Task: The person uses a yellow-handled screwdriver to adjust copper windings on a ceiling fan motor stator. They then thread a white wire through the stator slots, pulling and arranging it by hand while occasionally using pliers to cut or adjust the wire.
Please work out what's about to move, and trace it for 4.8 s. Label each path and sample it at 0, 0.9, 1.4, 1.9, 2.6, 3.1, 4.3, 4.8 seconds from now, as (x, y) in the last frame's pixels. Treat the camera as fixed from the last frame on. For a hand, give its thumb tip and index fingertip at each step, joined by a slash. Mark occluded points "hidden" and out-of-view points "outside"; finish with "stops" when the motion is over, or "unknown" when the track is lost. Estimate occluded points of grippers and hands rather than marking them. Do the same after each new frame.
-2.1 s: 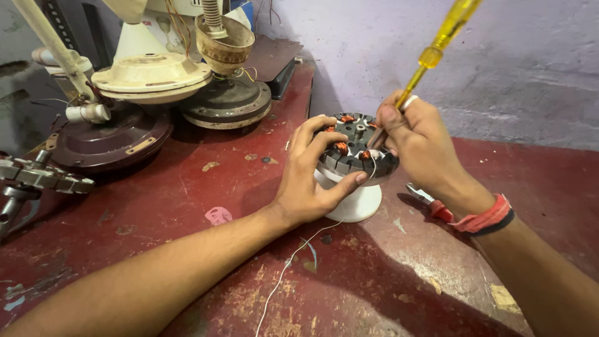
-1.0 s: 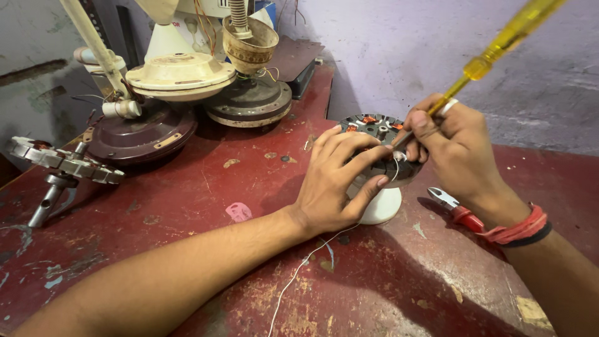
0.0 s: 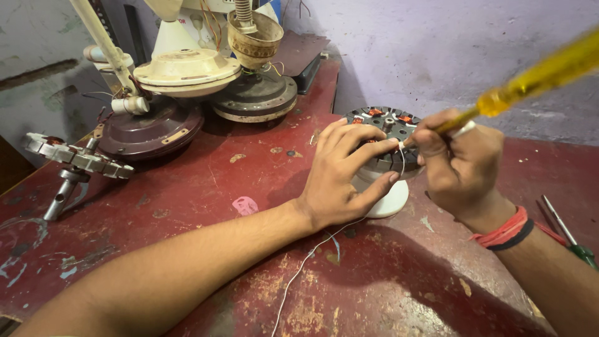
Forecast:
yellow-handled screwdriver: (496, 101) (452, 240) (451, 231) (448, 237) (526, 199) (502, 217) (500, 211) (517, 200)
left hand: (393, 177)/(393, 144) (393, 177)/(391, 141) (393, 177)/(392, 142) (393, 179)/(392, 141) (392, 176)/(380, 133) (386, 172)/(377, 136) stops
right hand: (419, 126)/(415, 137) (393, 157)/(398, 157) (394, 155)/(400, 157) (390, 161)/(402, 158) (432, 160)/(426, 154) (412, 157)/(414, 154) (409, 157)/(415, 149) (419, 154)/(422, 152)

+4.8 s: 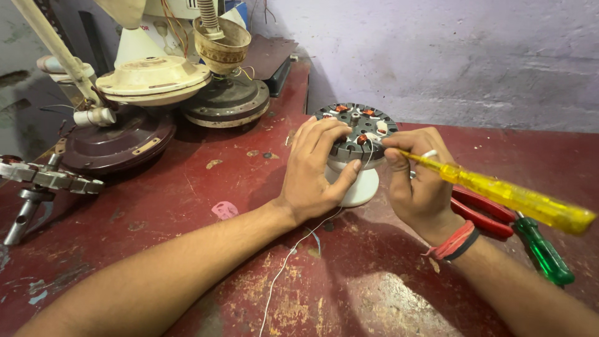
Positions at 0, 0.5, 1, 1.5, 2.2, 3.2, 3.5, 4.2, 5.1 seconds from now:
yellow-handled screwdriver: (473, 183) (470, 193) (456, 189) (451, 197) (507, 183) (439, 147) (472, 120) (475, 153) (469, 89)
left hand: (356, 165)/(346, 131) (356, 165)/(347, 130) (357, 164)/(347, 130) (346, 156)/(330, 117) (363, 161)/(323, 114) (363, 166)/(353, 130) (367, 166)/(353, 129) (366, 169)/(360, 133) (362, 171)/(360, 132)
right hand: (386, 147)/(389, 146) (385, 152)/(387, 146) (377, 148)/(380, 140) (373, 151)/(377, 143) (423, 145)/(415, 143) (365, 138)/(369, 137) (380, 127)/(380, 131) (382, 140)/(387, 143) (383, 121)/(382, 128)

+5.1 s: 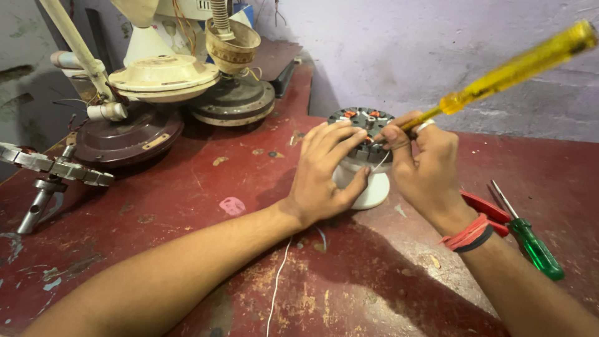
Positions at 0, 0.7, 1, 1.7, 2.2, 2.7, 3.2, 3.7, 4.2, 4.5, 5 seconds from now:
yellow-handled screwdriver: (468, 95) (400, 67) (430, 56) (405, 63) (421, 60) (415, 60) (419, 66) (412, 67) (406, 58) (422, 59) (410, 71)
left hand: (365, 171)/(364, 133) (361, 174)/(360, 133) (360, 174)/(359, 129) (352, 161)/(354, 128) (354, 162)/(352, 131) (355, 162)/(351, 131) (355, 164)/(352, 128) (356, 163)/(356, 132) (357, 164)/(354, 134) (358, 166)/(356, 133) (360, 167)/(361, 132)
right hand: (386, 124)/(385, 130) (376, 122)/(376, 127) (388, 103)/(383, 118) (364, 113)/(360, 116) (373, 105)/(366, 117) (366, 107)/(363, 118) (367, 106)/(363, 117) (368, 110)/(366, 120) (366, 107)/(363, 115) (372, 101)/(370, 113) (365, 116)/(366, 120)

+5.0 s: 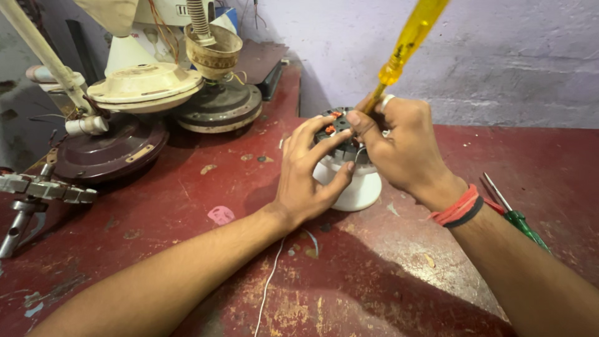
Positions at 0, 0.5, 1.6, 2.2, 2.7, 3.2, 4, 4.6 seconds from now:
yellow-handled screwdriver: (394, 67) (524, 114) (424, 144) (432, 144) (442, 143) stops
fan stator with copper windings: (346, 138) (358, 134) (356, 135) (356, 134) (350, 133) stops
left hand: (351, 168)/(350, 132) (349, 171)/(354, 134) (347, 176)/(356, 147) (348, 172)/(354, 132) (199, 84)/(179, 33) (233, 156)/(227, 112) (237, 148)/(231, 111) (154, 69)/(163, 78)
right hand: (352, 115)/(354, 119) (445, 105)/(430, 118) (420, 150)/(433, 151) (397, 154)/(396, 126) (384, 157)/(392, 126) (388, 158)/(393, 126) stops

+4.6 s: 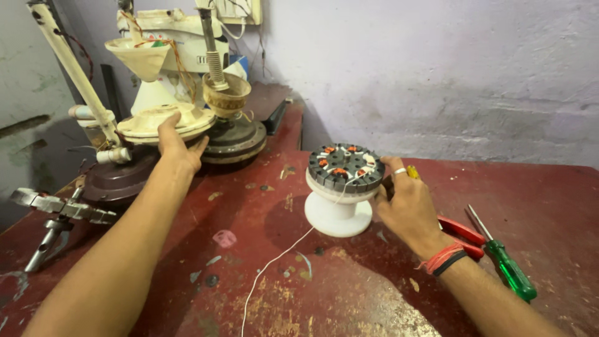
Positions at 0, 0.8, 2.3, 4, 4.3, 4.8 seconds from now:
round cream fan motor cover: (167, 124) (201, 192) (200, 235) (200, 235) (200, 235) (214, 203)
left hand: (174, 107)/(181, 114) (168, 210)/(186, 192) (214, 22)/(213, 30) unknown
right hand: (380, 186)/(381, 159) (376, 186)/(379, 160) (374, 194)/(382, 164) (369, 189)/(377, 162) stops

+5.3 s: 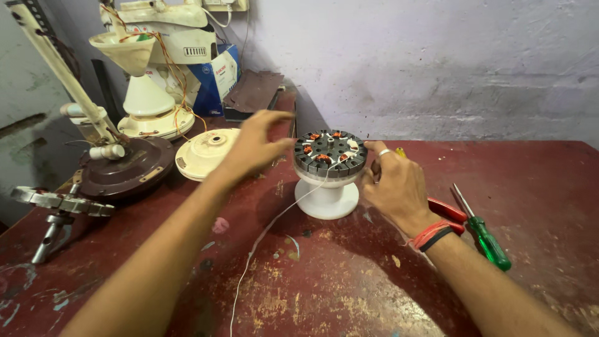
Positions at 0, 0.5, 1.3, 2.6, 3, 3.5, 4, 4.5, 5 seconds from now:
fan stator with copper windings: (329, 154) (323, 149) (317, 149) stops
white wire: (256, 244) (256, 244) (256, 231) (257, 109) (220, 99) (253, 197) (268, 198) (316, 223) (302, 220)
left hand: (289, 145)/(289, 120) (320, 140)/(331, 127) (316, 203)/(292, 204) outside/(53, 17) outside/(15, 2) (308, 132)/(306, 143) (340, 161)/(333, 174) (307, 156)/(309, 145) (348, 153)/(353, 145)
right hand: (369, 170)/(367, 146) (331, 182)/(331, 163) (341, 170)/(345, 167) (351, 170)/(354, 170) (350, 174)/(354, 177) (347, 175)/(353, 165) (340, 177)/(340, 169) (375, 149)/(376, 148) (355, 161)/(349, 160)

